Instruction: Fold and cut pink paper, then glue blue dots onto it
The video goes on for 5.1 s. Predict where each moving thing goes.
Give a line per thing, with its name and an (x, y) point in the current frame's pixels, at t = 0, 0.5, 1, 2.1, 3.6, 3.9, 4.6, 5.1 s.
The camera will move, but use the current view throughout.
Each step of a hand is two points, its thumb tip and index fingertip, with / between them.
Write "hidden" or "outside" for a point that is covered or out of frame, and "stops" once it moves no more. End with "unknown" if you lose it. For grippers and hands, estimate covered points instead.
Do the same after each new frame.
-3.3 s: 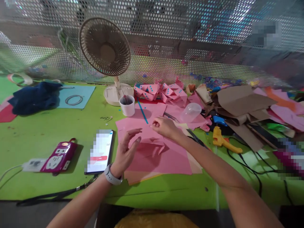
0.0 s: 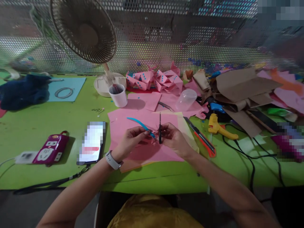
blue paper strip: (142, 125) (135, 121) (134, 121) stops
black-handled scissors: (160, 130) (158, 131) (157, 138) stops
left hand: (150, 132)/(150, 133) (139, 122)/(141, 124) (136, 122)/(135, 125) stops
right hand: (156, 139)/(160, 131) (159, 142)/(162, 136) (157, 150)/(162, 144) (156, 152)/(161, 146) stops

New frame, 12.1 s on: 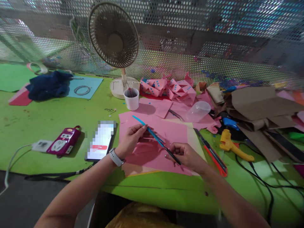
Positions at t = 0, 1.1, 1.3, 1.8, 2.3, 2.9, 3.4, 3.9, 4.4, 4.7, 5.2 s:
blue paper strip: (148, 129) (149, 130) (148, 128) (149, 129) (149, 130) (147, 129) (148, 130) (149, 130) (149, 130) (149, 131) (141, 122)
black-handled scissors: (165, 148) (165, 148) (165, 147) (165, 148) (165, 148) (165, 148) (165, 149) (165, 149) (165, 149) (165, 149) (192, 127)
left hand: (150, 126)/(151, 131) (147, 125)/(149, 127) (147, 125)/(149, 127) (149, 127)/(152, 129) (149, 127)/(152, 130) (147, 124)/(151, 126) (148, 125)/(152, 128) (149, 127)/(153, 131) (150, 127)/(153, 131) (149, 127)/(153, 130) (139, 119)/(144, 119)
right hand: (163, 161)/(170, 157) (164, 160)/(170, 156) (164, 160)/(170, 156) (163, 161)/(170, 156) (163, 159)/(170, 156) (163, 161)/(170, 157) (163, 160)/(169, 157) (163, 160)/(170, 156) (163, 159)/(170, 156) (163, 160)/(170, 156) (193, 133)/(186, 136)

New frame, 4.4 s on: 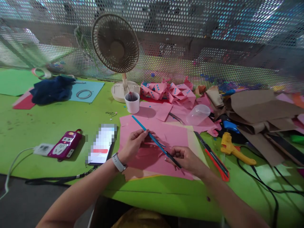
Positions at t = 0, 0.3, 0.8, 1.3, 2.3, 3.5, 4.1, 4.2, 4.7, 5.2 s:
blue paper strip: (149, 134) (149, 134) (142, 125) (148, 128) (160, 130) (159, 126) (158, 125) (158, 126) stops
black-handled scissors: (166, 152) (165, 152) (192, 130) (189, 132) (168, 121) (172, 138) (171, 142) (170, 143) stops
left hand: (150, 130)/(154, 134) (150, 130)/(153, 133) (140, 122)/(144, 122) (146, 125)/(149, 123) (157, 128)/(154, 131) (157, 127)/(155, 134) (156, 125)/(157, 132) (157, 126)/(158, 132) (157, 127)/(160, 131) (158, 129)/(158, 134)
right hand: (164, 163)/(171, 159) (164, 163)/(171, 160) (193, 136)/(186, 139) (186, 140)/(184, 135) (170, 129)/(173, 121) (173, 141)/(171, 148) (171, 146)/(170, 151) (170, 147)/(170, 152) (168, 150)/(169, 153) (168, 150)/(170, 153)

